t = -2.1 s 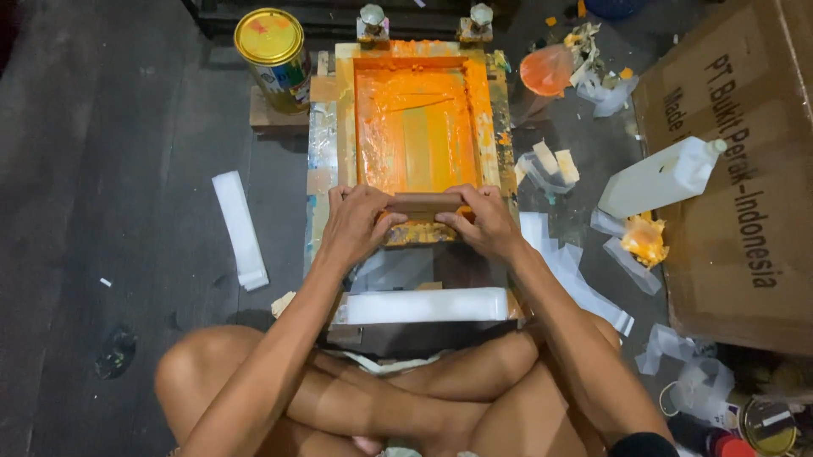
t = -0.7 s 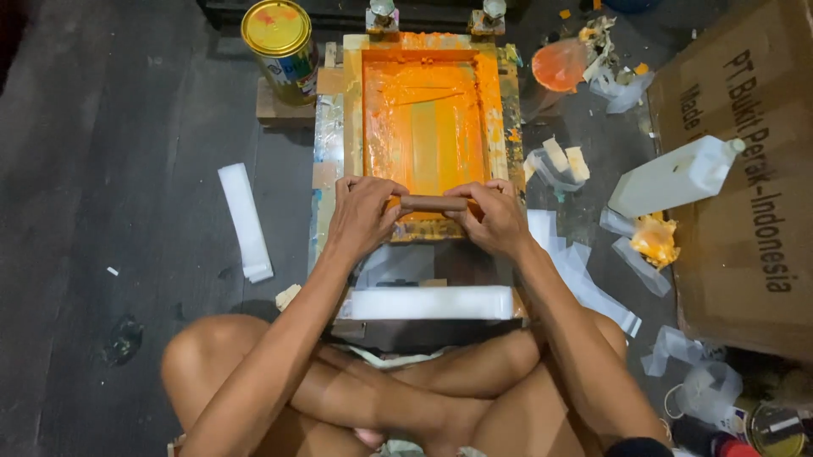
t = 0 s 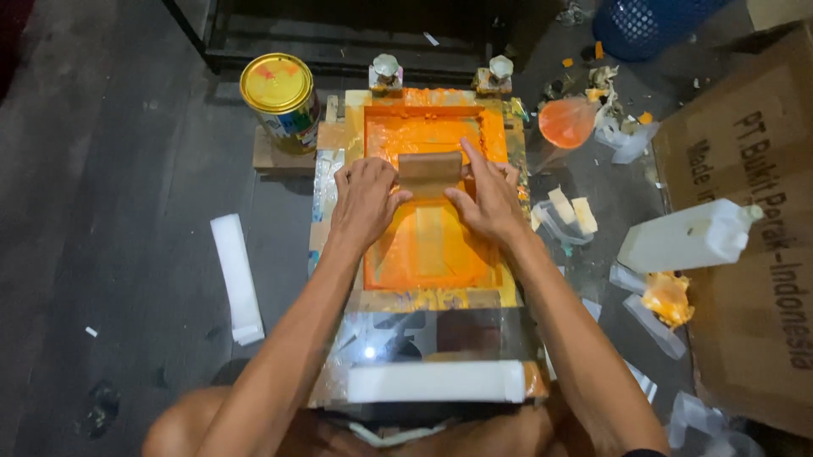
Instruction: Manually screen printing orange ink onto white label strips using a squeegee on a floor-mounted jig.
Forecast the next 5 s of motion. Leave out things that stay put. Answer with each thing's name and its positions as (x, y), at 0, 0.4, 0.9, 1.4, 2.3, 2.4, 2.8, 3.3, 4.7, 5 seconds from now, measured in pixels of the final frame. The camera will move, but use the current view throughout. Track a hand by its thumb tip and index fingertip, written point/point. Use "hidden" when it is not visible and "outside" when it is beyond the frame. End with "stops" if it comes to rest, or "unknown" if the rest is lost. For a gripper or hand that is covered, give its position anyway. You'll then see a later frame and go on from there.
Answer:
wooden squeegee: (429, 171) (424, 205) (428, 252) (427, 226) (431, 229) (430, 242) (427, 244) (428, 170) (424, 192) (421, 169)
left hand: (409, 192)/(395, 188) (391, 205)/(396, 191) (393, 254)/(396, 240) (405, 253)/(390, 235) (398, 238)/(398, 227) (395, 247)/(396, 235) (407, 267)/(393, 255) (409, 185)/(396, 173) (402, 213)/(388, 201) (396, 174)/(395, 165)
right hand: (448, 192)/(462, 141) (439, 204)/(446, 196) (443, 261)/(448, 242) (445, 245)/(458, 194) (446, 240)/(445, 214) (446, 254)/(446, 228) (442, 263)/(450, 223) (441, 182)/(454, 164) (438, 211)/(448, 160) (432, 175)/(441, 163)

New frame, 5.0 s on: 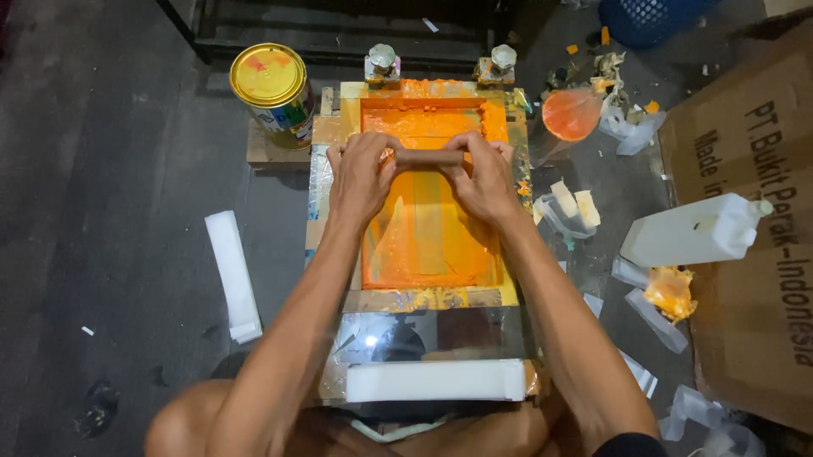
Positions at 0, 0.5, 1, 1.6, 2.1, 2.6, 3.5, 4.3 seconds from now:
wooden squeegee: (428, 159) (432, 242) (427, 216) (431, 167) (430, 244) (425, 205) (429, 232) (429, 165)
left hand: (401, 164)/(401, 154) (397, 245)/(399, 237) (406, 234)/(390, 224) (404, 171)/(405, 164) (396, 249)/(399, 235) (404, 223)/(388, 213) (394, 235)/(400, 221) (408, 180)/(392, 174)
right hand: (440, 165)/(449, 153) (450, 244)/(458, 229) (449, 234)/(456, 190) (446, 170)/(456, 156) (445, 251)/(455, 224) (445, 224)/(456, 177) (447, 232)/(459, 222) (452, 180)/(460, 142)

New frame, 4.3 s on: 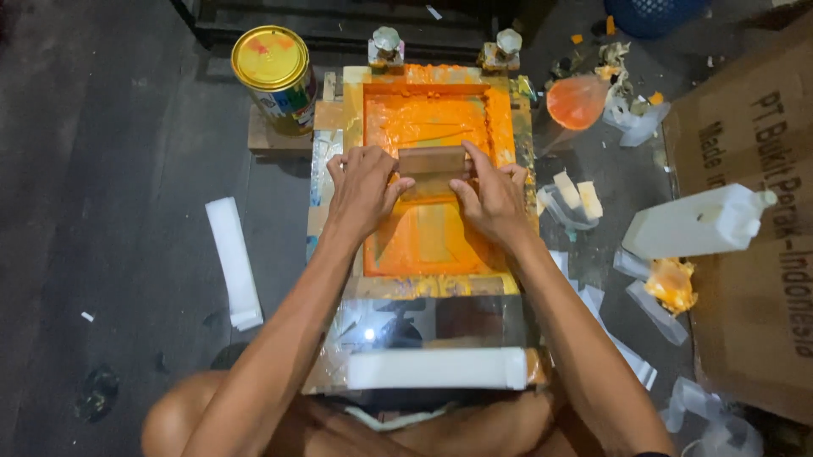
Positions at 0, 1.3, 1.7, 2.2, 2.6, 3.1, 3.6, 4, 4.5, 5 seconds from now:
wooden squeegee: (432, 166) (429, 220) (432, 143) (429, 227) (429, 238) (429, 148) (430, 208) (430, 239) (430, 174) (429, 190)
left hand: (410, 181)/(395, 175) (409, 234)/(391, 229) (415, 157)/(398, 150) (398, 233)/(401, 220) (403, 248)/(394, 235) (409, 159)/(393, 155) (404, 210)/(402, 200) (403, 253)/(403, 225) (405, 194)/(393, 144) (398, 193)/(399, 145)
right hand: (454, 181)/(463, 144) (455, 233)/(458, 199) (453, 156)/(459, 125) (448, 230)/(458, 216) (456, 252)/(461, 212) (453, 164)/(462, 117) (453, 209)/(447, 201) (463, 250)/(462, 214) (458, 188)/(468, 141) (454, 189)/(461, 152)

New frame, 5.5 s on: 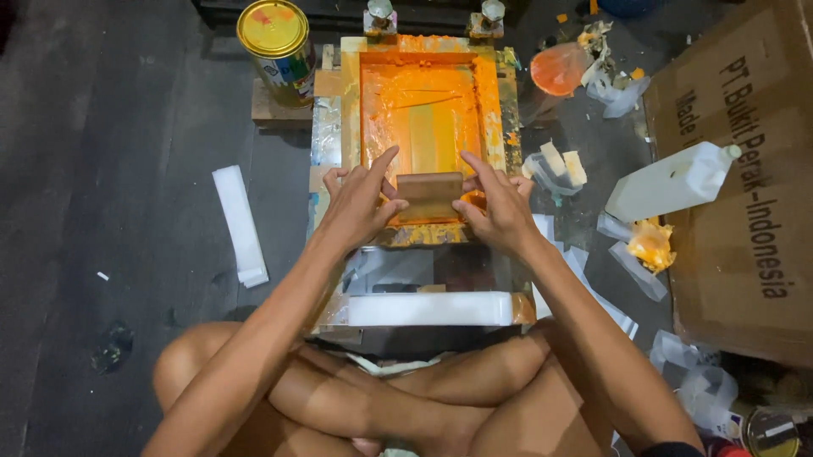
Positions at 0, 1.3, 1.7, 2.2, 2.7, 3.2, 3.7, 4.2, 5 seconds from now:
wooden squeegee: (428, 193) (429, 193) (425, 177) (433, 118) (432, 198) (500, 164) stops
orange-inked wooden screen frame: (423, 137) (423, 137) (423, 137) (423, 137) (423, 137) (423, 137) (440, 132) (442, 100) (445, 93)
translucent white label strip: hidden hidden hidden hidden hidden hidden hidden (436, 210) (400, 250)
left hand: (402, 205)/(393, 150) (398, 202)/(406, 187) (397, 185)/(400, 159) (408, 128)/(407, 111) (404, 207)/(409, 187) (403, 181)/(386, 152) (408, 234)/(356, 172) (378, 191)/(326, 137) (387, 180)/(324, 105)
right hand: (458, 206)/(464, 154) (453, 197)/(450, 185) (450, 190)/(451, 145) (457, 125)/(459, 100) (460, 209)/(465, 189) (498, 193)/(523, 176) (509, 212)/(540, 196) (463, 254)/(459, 244) (452, 276)/(447, 259)

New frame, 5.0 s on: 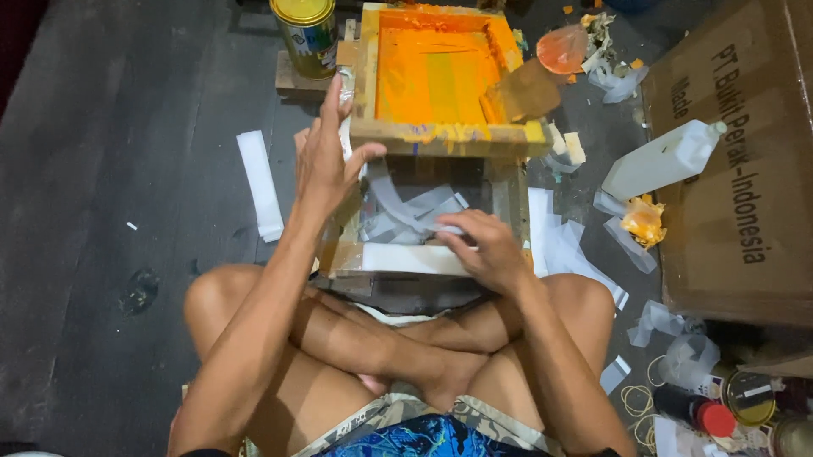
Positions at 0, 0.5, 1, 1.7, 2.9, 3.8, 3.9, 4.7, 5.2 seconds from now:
orange-inked wooden screen frame: (443, 76) (427, 100) (416, 127) stops
translucent white label strip: (398, 211) (424, 187) (239, 152) (261, 187) (248, 182) stops
left hand: (389, 152)/(337, 80) (373, 198)/(353, 145) (244, 157)/(259, 177) (266, 190)/(267, 189) (408, 201)/(426, 203) (497, 230)/(505, 219) (481, 225)/(490, 214) (405, 265)/(405, 231) (388, 251)/(385, 236)
right hand: (443, 238)/(439, 223) (481, 185)/(482, 161) (260, 211)/(250, 198) (282, 216)/(285, 219) (462, 231)/(467, 213) (513, 227)/(501, 225) (504, 223)/(493, 220) (446, 268)/(442, 233) (437, 264)/(438, 231)

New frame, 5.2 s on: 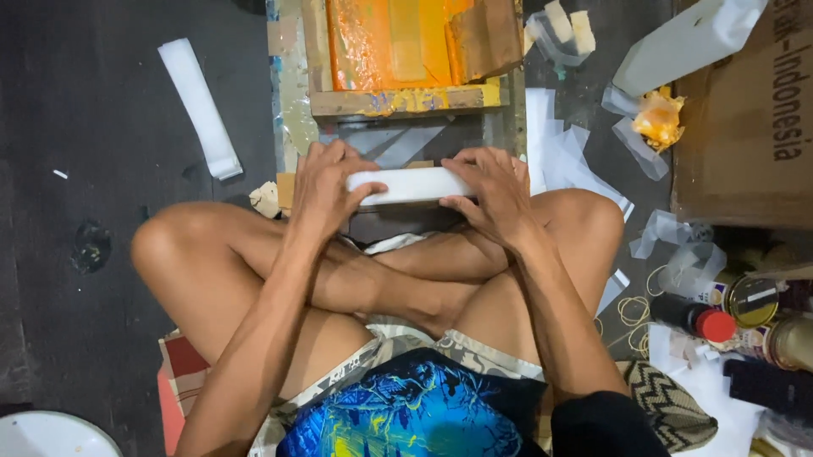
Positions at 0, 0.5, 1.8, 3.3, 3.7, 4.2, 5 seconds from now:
orange-inked wooden screen frame: (404, 38) (404, 38) (404, 38) outside outside outside outside
translucent white label strip: hidden (416, 177) (441, 149) (407, 54) (409, 51) (410, 97) hidden
left hand: (382, 189)/(376, 172) (380, 169)/(378, 166) (335, 120)/(312, 93) outside outside (327, 86)/(305, 47) (366, 85)/(317, 60)
right hand: (440, 202)/(439, 163) (450, 190)/(460, 126) (529, 143)/(518, 130) (419, 137)/(416, 119) (421, 135)/(414, 108) (426, 156)/(415, 137) (490, 79)/(528, 58)

